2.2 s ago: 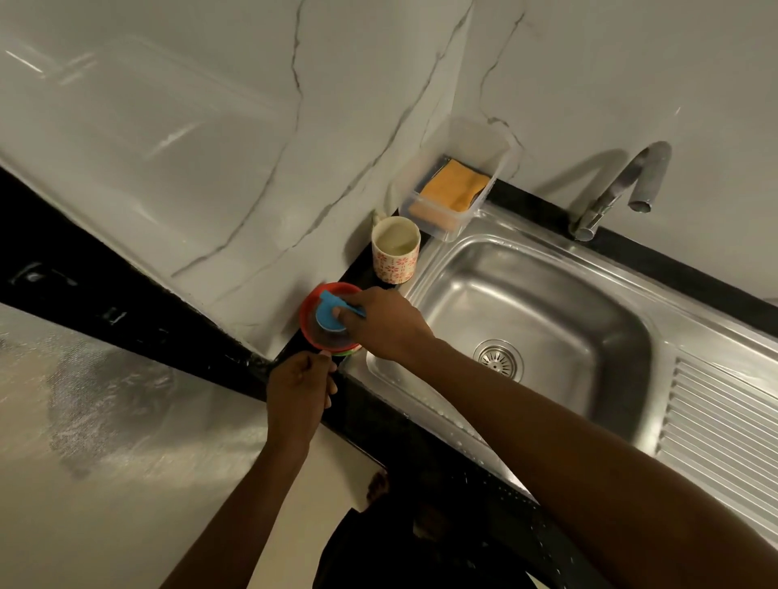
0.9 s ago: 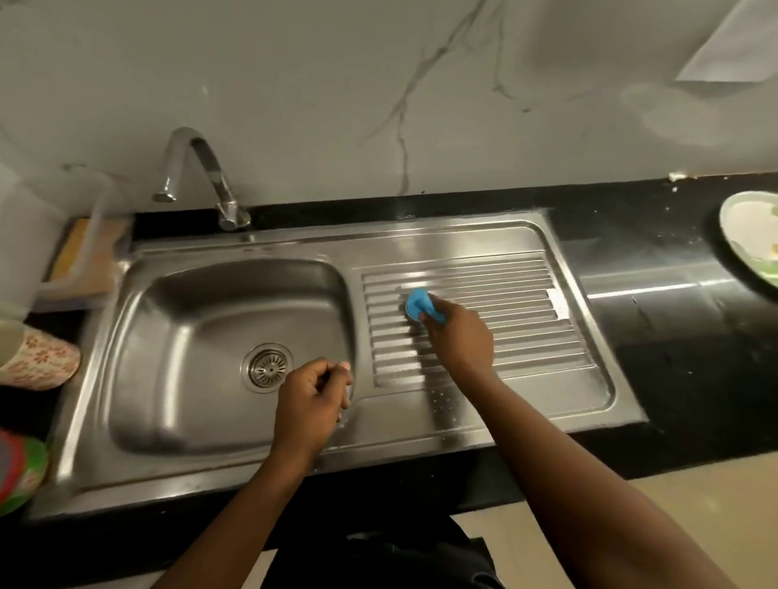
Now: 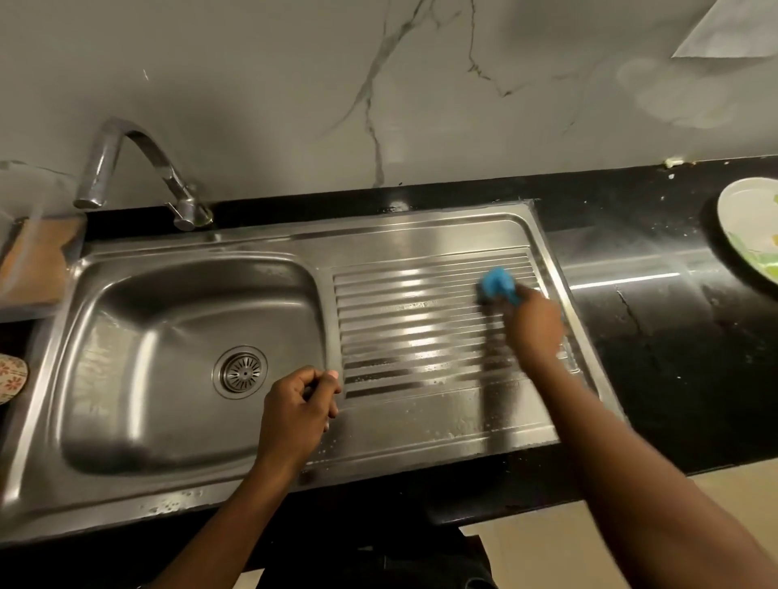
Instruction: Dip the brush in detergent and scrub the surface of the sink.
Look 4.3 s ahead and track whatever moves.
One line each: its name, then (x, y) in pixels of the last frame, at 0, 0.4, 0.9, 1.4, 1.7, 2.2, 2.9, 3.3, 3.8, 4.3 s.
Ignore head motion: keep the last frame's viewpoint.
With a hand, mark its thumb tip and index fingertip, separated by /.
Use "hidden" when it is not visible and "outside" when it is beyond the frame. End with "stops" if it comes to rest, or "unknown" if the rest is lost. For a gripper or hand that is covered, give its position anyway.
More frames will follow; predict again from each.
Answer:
blue-handled scrubbing brush: (501, 285) (339, 290) (527, 266) (354, 317) (537, 292) (352, 344) (536, 247) (553, 285) (489, 249) (478, 259)
left hand: (333, 373)/(339, 394) (331, 369)/(338, 390) (330, 362)/(337, 385) (330, 365)/(337, 386) (338, 363)/(344, 385) (351, 367)/(359, 386) (400, 354)/(407, 375) (410, 351)/(417, 373) (389, 352)/(400, 368) (356, 359)/(365, 379)
right hand: (502, 298)/(507, 291) (347, 303)/(346, 285) (532, 281)/(536, 273) (367, 328)/(365, 300) (542, 310)/(547, 300) (361, 351)/(364, 322) (533, 255)/(541, 245) (552, 297)/(564, 286) (491, 257)/(490, 262) (481, 268)/(482, 266)

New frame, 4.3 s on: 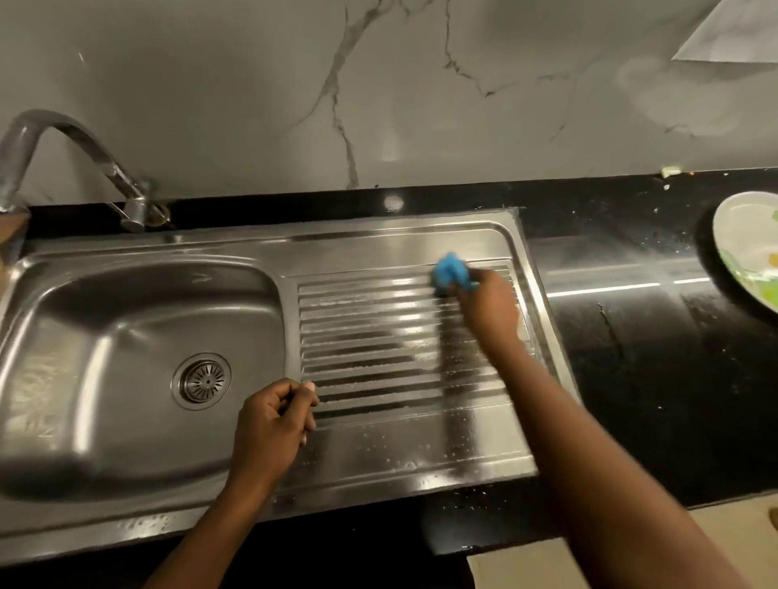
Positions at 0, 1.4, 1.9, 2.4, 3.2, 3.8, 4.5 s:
blue-handled scrubbing brush: (452, 273) (304, 303) (523, 279) (352, 261) (327, 248) (428, 229) (500, 224)
left hand: (310, 384)/(318, 407) (286, 375)/(292, 398) (316, 371)/(321, 394) (317, 368)/(323, 391) (320, 359)/(327, 381) (312, 353)/(319, 373) (321, 354)/(328, 376)
right hand: (454, 284)/(457, 281) (312, 312)/(315, 291) (524, 294)/(536, 276) (357, 272)/(360, 257) (332, 259)/(336, 246) (430, 243)/(433, 243) (508, 239)/(516, 216)

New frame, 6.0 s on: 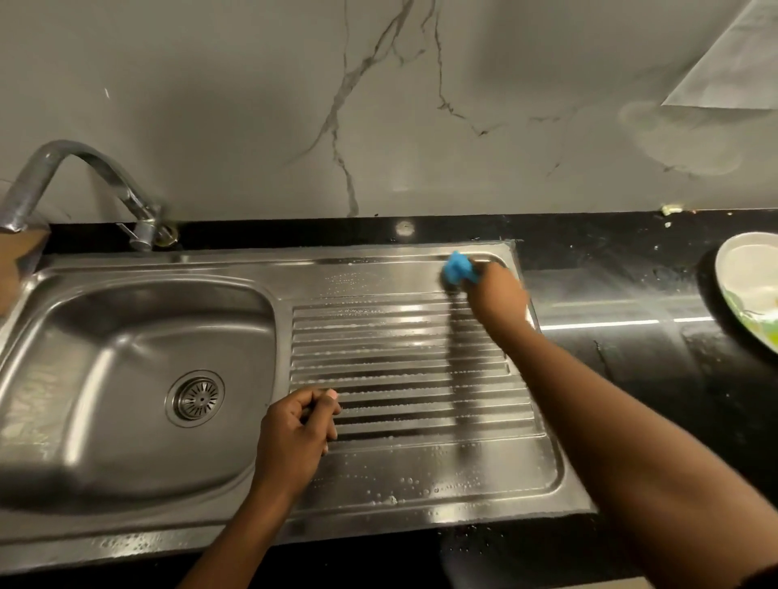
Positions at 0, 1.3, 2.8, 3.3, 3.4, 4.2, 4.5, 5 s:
blue-handled scrubbing brush: (459, 270) (516, 320) (276, 264) (282, 295) (283, 322) (336, 261) (265, 253) (315, 252)
left hand: (332, 392)/(340, 414) (311, 398)/(317, 423) (161, 395)/(163, 417) (157, 403)/(154, 427) (155, 400)/(153, 425) (137, 402)/(136, 425) (123, 399)/(122, 424) (99, 400)/(95, 424)
right hand: (468, 279)/(472, 272) (516, 335)/(528, 315) (275, 276)/(287, 270) (285, 307)/(297, 290) (287, 335)/(297, 309) (333, 271)/(350, 263) (262, 267)/(274, 255) (317, 267)/(333, 255)

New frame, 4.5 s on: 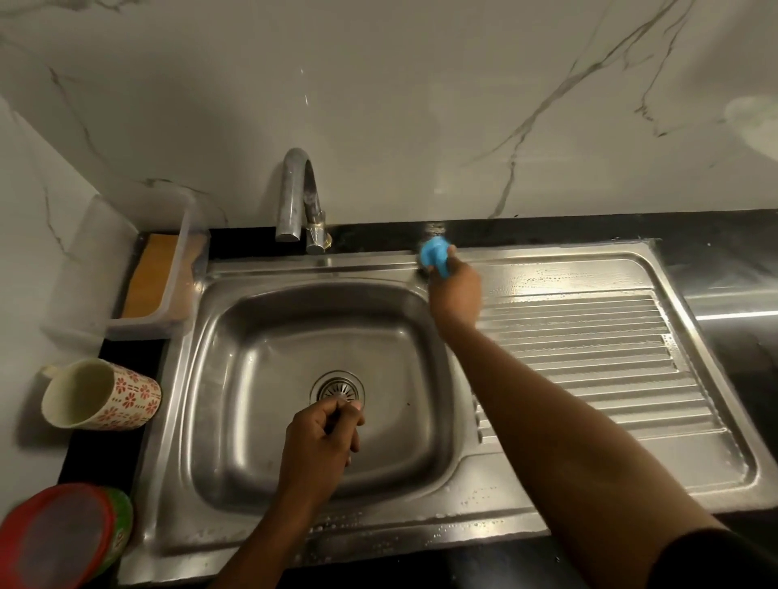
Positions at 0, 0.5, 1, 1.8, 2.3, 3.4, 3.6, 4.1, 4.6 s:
blue-handled scrubbing brush: (435, 255) (479, 253) (424, 285) (437, 465) (148, 531) (21, 531) (139, 481) (157, 522) (175, 478)
left hand: (355, 401)/(363, 425) (332, 403)/(340, 426) (338, 423)/(348, 448) (296, 518)/(313, 546) outside outside outside outside outside
right hand: (436, 269)/(441, 257) (485, 268)/(496, 256) (432, 297)/(438, 272) (443, 483)/(436, 462) (161, 535)/(146, 509) (29, 533)/(30, 506) (137, 489)/(145, 464) (157, 539)/(155, 494) (172, 499)/(176, 469)

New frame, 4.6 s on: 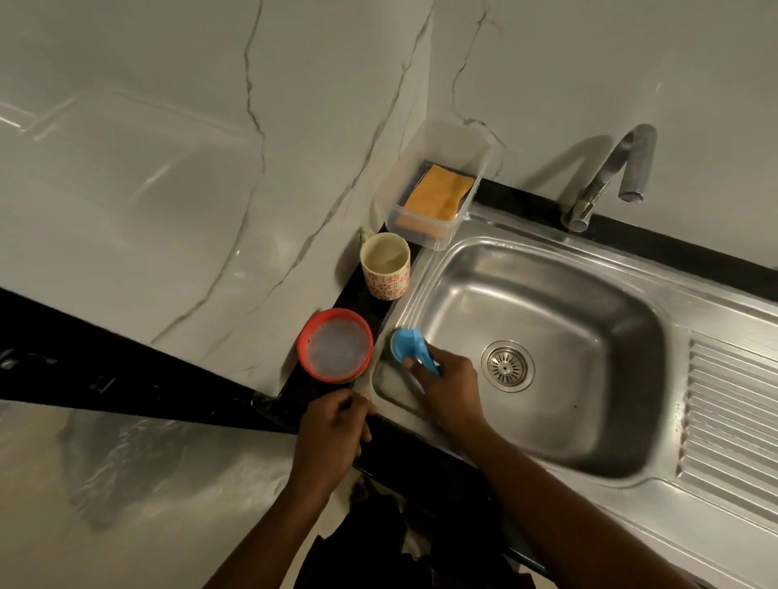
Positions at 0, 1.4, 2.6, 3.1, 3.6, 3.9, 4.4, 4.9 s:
blue-handled scrubbing brush: (412, 349) (500, 232) (506, 228) (464, 247) (581, 256) (594, 261) (723, 296) (627, 254)
left hand: (364, 396)/(374, 415) (428, 318)/(431, 337) (471, 291)/(477, 310) (461, 314)/(466, 330) (466, 316)/(470, 335) (478, 325)/(481, 343) (496, 331)/(501, 349) (517, 334)/(520, 354)
right hand: (408, 362)/(413, 343) (499, 239)/(512, 229) (514, 237)/(527, 215) (462, 257)/(478, 244) (584, 271)/(602, 247) (590, 273)/(611, 261) (709, 308)/(730, 309) (621, 264)/(635, 260)

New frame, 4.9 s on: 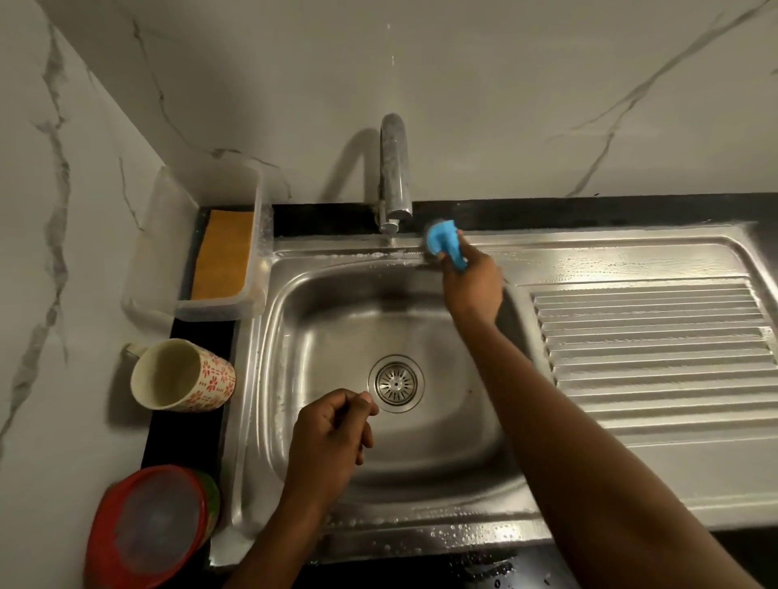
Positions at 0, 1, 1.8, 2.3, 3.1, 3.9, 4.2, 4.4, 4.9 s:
blue-handled scrubbing brush: (445, 240) (517, 261) (512, 311) (481, 364) (296, 384) (300, 414) (304, 382) (302, 383) (299, 424)
left hand: (366, 394)/(377, 417) (382, 397)/(395, 418) (359, 421)/(373, 442) (315, 448)/(330, 471) (263, 468)/(279, 489) (269, 436)/(284, 459) (261, 435)/(278, 454) (261, 432)/(277, 451) (252, 438)/(270, 456)
right hand: (443, 254)/(454, 242) (515, 275)/(523, 264) (527, 323)/(516, 290) (486, 379)/(491, 367) (297, 385)/(311, 395) (301, 416)/(315, 424) (301, 382)/(312, 392) (303, 383)/(316, 391) (300, 430)/(317, 440)

